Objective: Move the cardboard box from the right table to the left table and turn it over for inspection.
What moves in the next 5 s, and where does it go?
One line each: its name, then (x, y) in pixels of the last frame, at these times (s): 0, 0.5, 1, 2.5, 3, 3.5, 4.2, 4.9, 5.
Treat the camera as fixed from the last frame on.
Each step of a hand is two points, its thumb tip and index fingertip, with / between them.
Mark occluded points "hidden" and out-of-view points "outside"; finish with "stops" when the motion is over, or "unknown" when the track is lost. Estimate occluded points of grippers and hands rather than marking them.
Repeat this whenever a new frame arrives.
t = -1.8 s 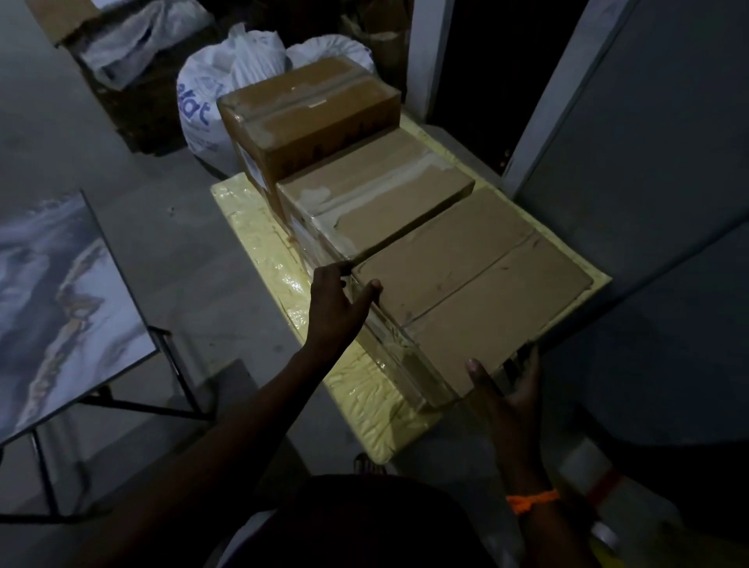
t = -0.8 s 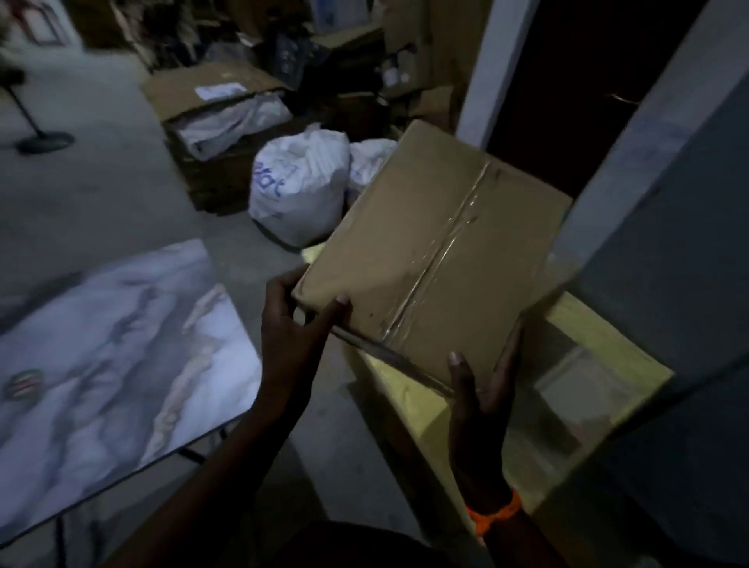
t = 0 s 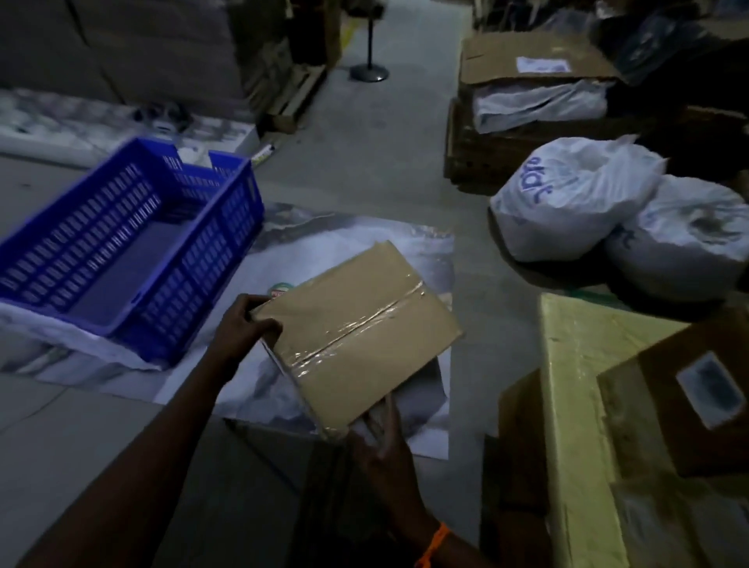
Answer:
taped brown cardboard box: (355, 337) (367, 313) (342, 306) (322, 295) (346, 288) (279, 309) (325, 325) (347, 334) (346, 330)
left hand: (279, 325)/(272, 302) (364, 356)/(346, 337) (335, 366)/(311, 338) (304, 317)/(283, 293) (327, 312)/(306, 283) (224, 333)/(223, 305) (263, 362)/(247, 328) (289, 372)/(265, 342) (288, 369)/(266, 341)
right hand: (340, 426)/(375, 391) (460, 325)/(461, 314) (419, 305)/(414, 301) (357, 290)/(367, 264) (398, 291)/(396, 275) (331, 321)/(346, 307) (399, 328)/(399, 326) (418, 330)/(417, 319) (425, 321)/(422, 311)

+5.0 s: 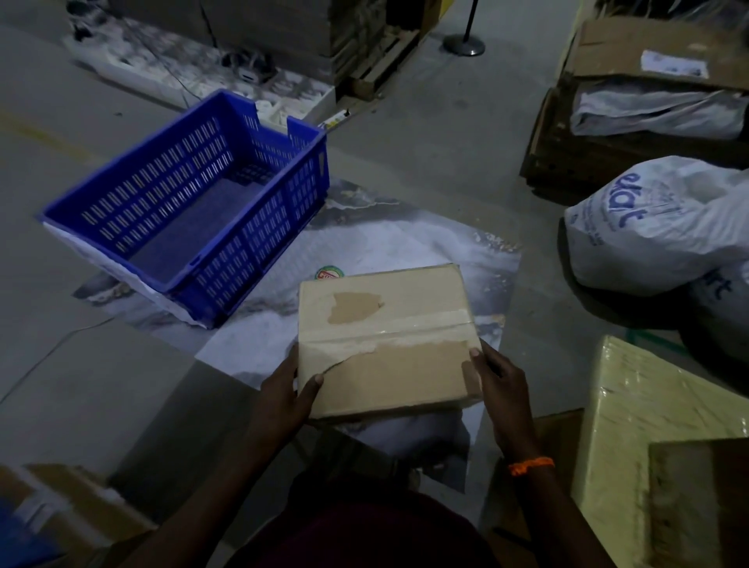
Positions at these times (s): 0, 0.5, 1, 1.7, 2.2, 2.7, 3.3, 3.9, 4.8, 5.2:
taped brown cardboard box: (389, 342) (369, 304) (362, 296) (363, 306) (370, 292) (380, 281) (374, 301) (375, 298) (316, 296) (375, 312)
left hand: (323, 371)/(307, 334) (322, 311)/(323, 299) (317, 308)/(314, 273) (315, 312)/(313, 285) (341, 262)/(336, 228) (322, 305)/(321, 288) (326, 327)/(322, 322) (328, 310)/(322, 303) (299, 298)/(271, 282) (333, 341)/(315, 307)
right hand: (474, 351)/(473, 339) (388, 324)/(412, 288) (379, 331)/(421, 280) (401, 316)/(420, 281) (398, 261)/(405, 232) (437, 300)/(438, 289) (429, 333)/(426, 328) (429, 321)/(424, 319) (360, 332)/(368, 338) (440, 320)/(437, 314)

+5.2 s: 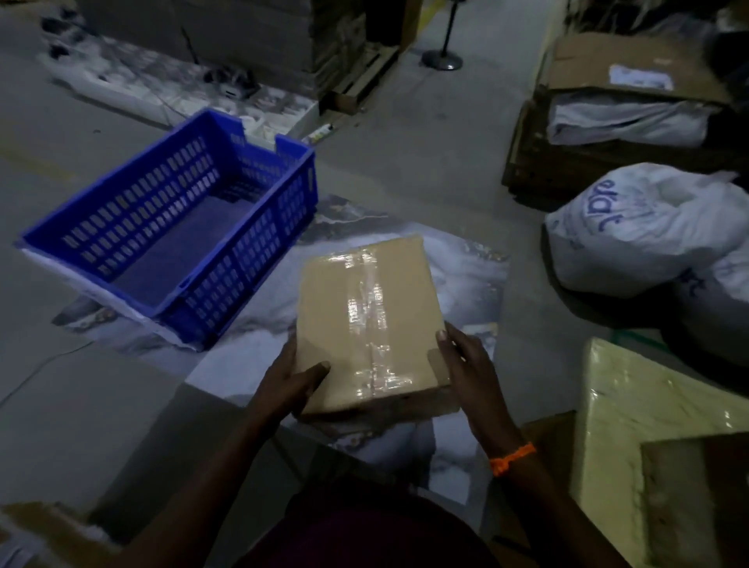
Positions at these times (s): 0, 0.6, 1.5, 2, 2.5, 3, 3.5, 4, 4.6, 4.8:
taped brown cardboard box: (372, 328) (337, 346) (336, 346) (337, 347) (335, 340) (340, 340) (382, 318) (355, 341) (365, 349) (369, 349)
left hand: (331, 360)/(310, 325) (286, 349)/(304, 364) (325, 303)/(320, 276) (325, 308)/(320, 278) (329, 398)/(322, 353) (343, 395)/(330, 353) (372, 377)/(355, 334) (318, 384)/(296, 337) (339, 375)/(314, 328) (352, 342)/(337, 302)
right hand: (437, 334)/(433, 328) (338, 369)/(381, 312) (340, 295)/(346, 268) (342, 300)/(347, 271) (354, 391)/(358, 349) (365, 379)/(392, 341) (390, 360)/(401, 318) (384, 362)/(424, 323) (391, 350)/(416, 318) (372, 319)/(386, 292)

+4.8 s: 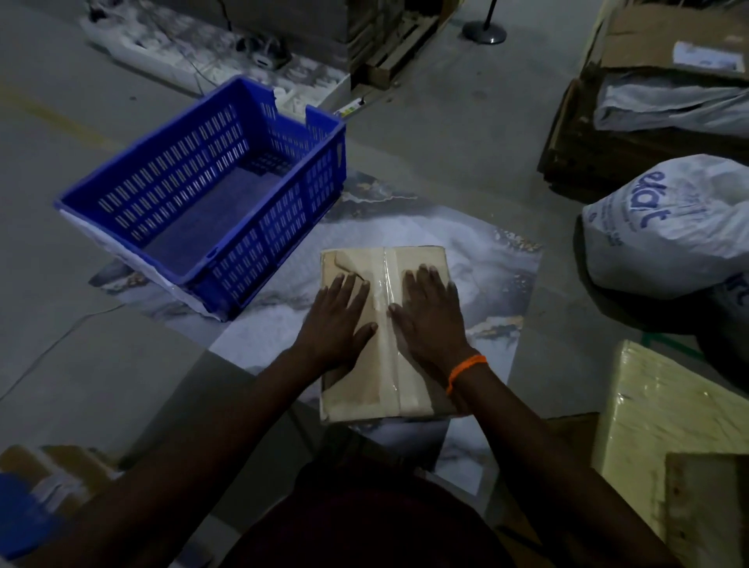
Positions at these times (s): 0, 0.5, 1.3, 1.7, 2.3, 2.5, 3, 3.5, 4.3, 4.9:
taped brown cardboard box: (390, 334) (386, 332) (389, 330) (396, 326) (391, 303) (367, 294) (372, 304) (395, 318) (401, 320) (398, 312)
left hand: (374, 324)/(361, 283) (380, 309)/(368, 271) (374, 387)/(366, 350) (388, 389)/(374, 351) (373, 369)/(359, 325) (332, 354)/(317, 316) (349, 331)/(336, 295) (391, 299)/(374, 252) (393, 285)/(382, 253) (392, 366)/(385, 325)
right hand: (395, 303)/(411, 277) (394, 303)/(408, 273) (412, 386)/(417, 350) (438, 375)/(469, 353) (465, 345)/(470, 330) (394, 344)/(399, 320) (390, 332)/(414, 307) (414, 306)/(433, 280) (411, 277)/(419, 252) (414, 355)/(420, 314)

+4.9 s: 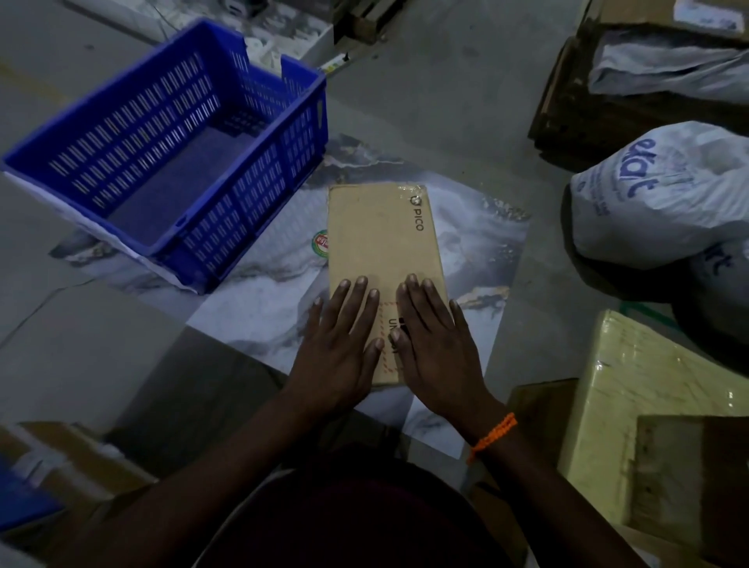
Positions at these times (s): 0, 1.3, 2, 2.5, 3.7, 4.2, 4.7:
taped brown cardboard box: (384, 283) (370, 306) (389, 314) (389, 315) (393, 315) (399, 294) (417, 254)
left hand: (378, 340)/(370, 297) (336, 314)/(303, 271) (381, 291)/(369, 260) (381, 288)/(369, 257) (358, 292)/(332, 256) (318, 195)/(331, 206) (321, 241)/(328, 234)
right hand: (400, 328)/(406, 286) (425, 319)/(439, 311) (402, 283)/(418, 253) (405, 280)/(418, 251) (436, 275)/(453, 260) (497, 191)/(458, 210) (530, 251)/(511, 251)

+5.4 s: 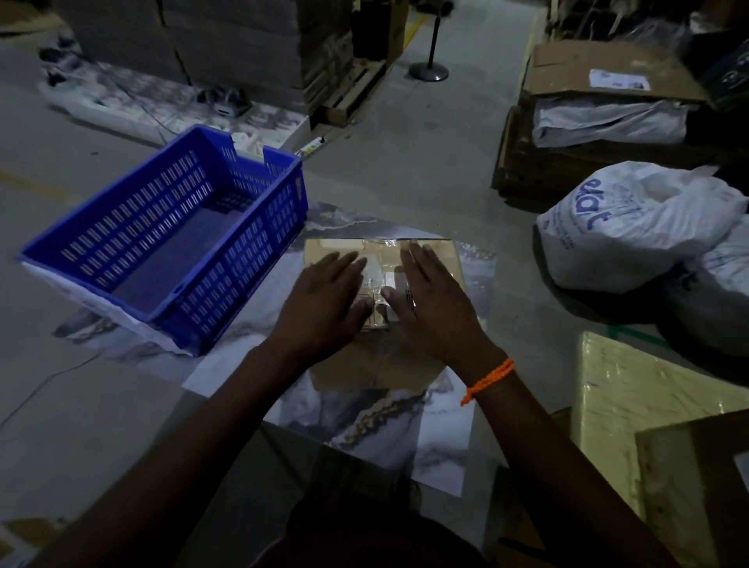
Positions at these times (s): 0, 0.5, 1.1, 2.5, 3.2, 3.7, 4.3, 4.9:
taped brown cardboard box: (382, 307) (382, 307) (384, 301) (372, 324) (372, 324) (383, 301) (390, 303) (393, 300)
left hand: (369, 296)/(360, 262) (369, 308)/(364, 278) (367, 340)/(363, 301) (329, 321)/(314, 319) (328, 285)/(324, 281) (325, 251)/(323, 247) (300, 311)/(311, 322) (373, 285)/(368, 256)
right hand: (387, 286)/(406, 254) (391, 298)/(401, 266) (403, 328)/(407, 303) (420, 331)/(426, 320) (423, 284)/(430, 284) (438, 258)/(442, 255) (474, 310)/(466, 324) (395, 283)/(412, 256)

